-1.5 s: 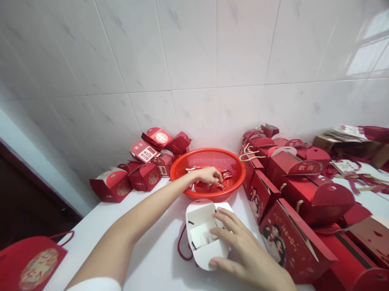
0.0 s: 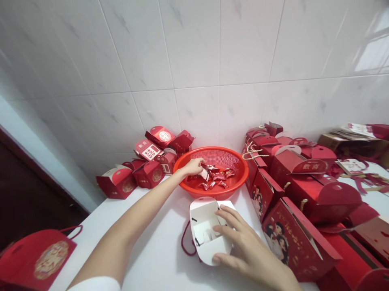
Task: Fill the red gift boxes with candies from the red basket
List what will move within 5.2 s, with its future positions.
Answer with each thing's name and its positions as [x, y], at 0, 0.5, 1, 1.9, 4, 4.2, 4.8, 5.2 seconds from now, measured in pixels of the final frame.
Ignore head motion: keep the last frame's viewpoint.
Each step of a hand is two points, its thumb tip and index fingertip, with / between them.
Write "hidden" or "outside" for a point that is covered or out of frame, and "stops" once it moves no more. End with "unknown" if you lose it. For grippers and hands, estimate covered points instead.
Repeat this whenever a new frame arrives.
first handful of wrapped candies: [204, 171] [204, 168] [200, 170] [204, 161] [204, 234] stops
red wrapped candy: hidden hidden hidden hidden hidden [210, 168] [213, 188] [205, 248]
left hand: [199, 171]/[205, 165] [202, 164]/[204, 167] [198, 174]/[205, 167] [212, 158]/[206, 164] unknown
right hand: [212, 261]/[211, 234] [212, 261]/[212, 235] [212, 261]/[211, 235] [211, 263]/[211, 234] [211, 264]/[212, 240] [210, 263]/[211, 239] [214, 258]/[211, 213] [216, 260]/[214, 210]

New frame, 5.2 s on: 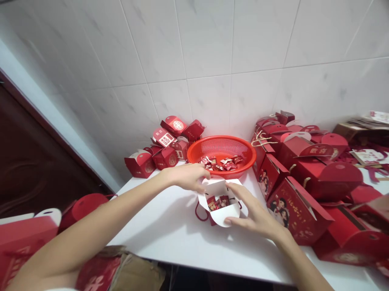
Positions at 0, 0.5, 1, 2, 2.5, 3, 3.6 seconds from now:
red gift box with cord handle: [219, 204] [217, 205] [215, 210] [208, 209] [213, 201] [215, 200] [215, 204]
left hand: [204, 192]/[208, 185] [202, 200]/[208, 187] [212, 193]/[218, 166] [209, 193]/[212, 164] [209, 191]/[216, 172] [209, 194]/[217, 169] [220, 190]/[213, 193]
right hand: [226, 218]/[224, 183] [232, 210]/[231, 179] [229, 216]/[224, 189] [226, 214]/[223, 186] [231, 203]/[230, 179] [226, 211]/[222, 190] [226, 199]/[224, 186]

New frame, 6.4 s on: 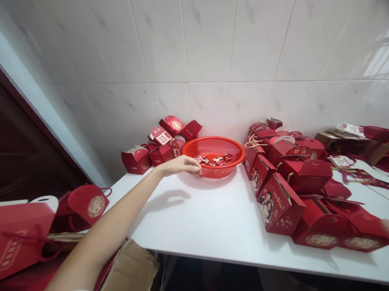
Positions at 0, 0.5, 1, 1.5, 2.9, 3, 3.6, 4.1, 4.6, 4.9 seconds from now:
small red gift box with gold emblem: [136, 160] [136, 162] [143, 171] [205, 190] [214, 194] [214, 193] [214, 189] [211, 190] stops
left hand: [202, 171]/[202, 172] [147, 159]/[143, 154] [160, 159]/[155, 158] [213, 187]/[214, 188] [216, 209]/[218, 173] [217, 207]/[216, 174] [219, 199]/[214, 176] [212, 160]/[211, 164] [206, 170]/[213, 166] [206, 171]/[212, 167]

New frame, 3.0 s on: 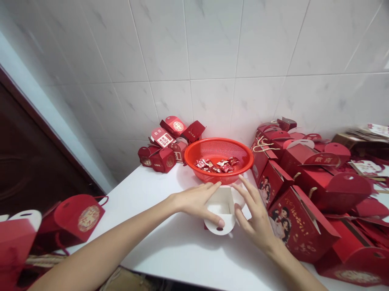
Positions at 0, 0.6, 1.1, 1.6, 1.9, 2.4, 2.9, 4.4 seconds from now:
small red gift box with gold emblem: [220, 210] [220, 203] [216, 203] [216, 200] stops
left hand: [223, 228]/[221, 183] [226, 216]/[219, 185] [217, 168]/[215, 171] [210, 176]/[217, 171] [210, 177]/[216, 172] [212, 179]/[219, 172] [212, 180]/[217, 171] [222, 174]/[218, 173]
right hand: [239, 204]/[232, 186] [225, 206]/[224, 189] [227, 206]/[228, 188] [226, 206]/[228, 189] [226, 207]/[228, 187] [227, 206]/[227, 189] stops

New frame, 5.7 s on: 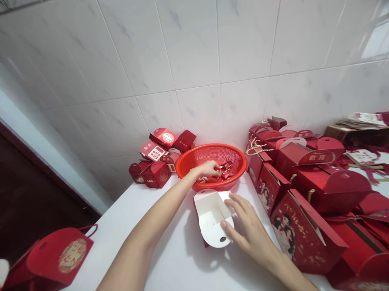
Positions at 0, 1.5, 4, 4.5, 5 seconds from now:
small red gift box with gold emblem: [214, 218] [215, 217] [211, 227] [210, 227] [208, 231]
second handful of wrapped candies: [219, 171] [204, 156] [208, 219] [203, 224] [203, 231]
left hand: [219, 177]/[220, 179] [206, 164]/[207, 158] [211, 222]/[213, 221] [207, 217]/[205, 218] [211, 212]/[208, 218]
right hand: [225, 220]/[224, 205] [225, 220]/[225, 200] [207, 226]/[213, 243] [221, 229]/[218, 211] [219, 231]/[216, 213]

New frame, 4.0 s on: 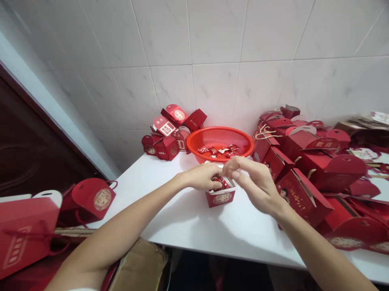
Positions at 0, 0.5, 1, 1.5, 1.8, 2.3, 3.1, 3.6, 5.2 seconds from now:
small red gift box with gold emblem: [219, 189] [218, 189] [216, 192] [217, 191] [218, 190] [214, 194] [220, 200] [221, 200] [232, 220]
second handful of wrapped candies: [219, 182] [214, 186] [214, 190] [214, 190] [214, 190] hidden hidden hidden hidden
left hand: [221, 185]/[222, 185] [217, 182]/[215, 183] [221, 178]/[217, 183] [214, 177]/[219, 177] [212, 164]/[213, 167] [219, 162]/[219, 167] [224, 172]/[230, 168] [221, 186]/[228, 186] [234, 172]/[230, 179]
right hand: [230, 173]/[232, 187] [229, 190]/[226, 178] [227, 192]/[225, 179] [228, 191]/[230, 173] [230, 189]/[236, 167] [225, 203]/[220, 188] [229, 187]/[226, 177] [230, 187]/[228, 176] [236, 241]/[244, 198]

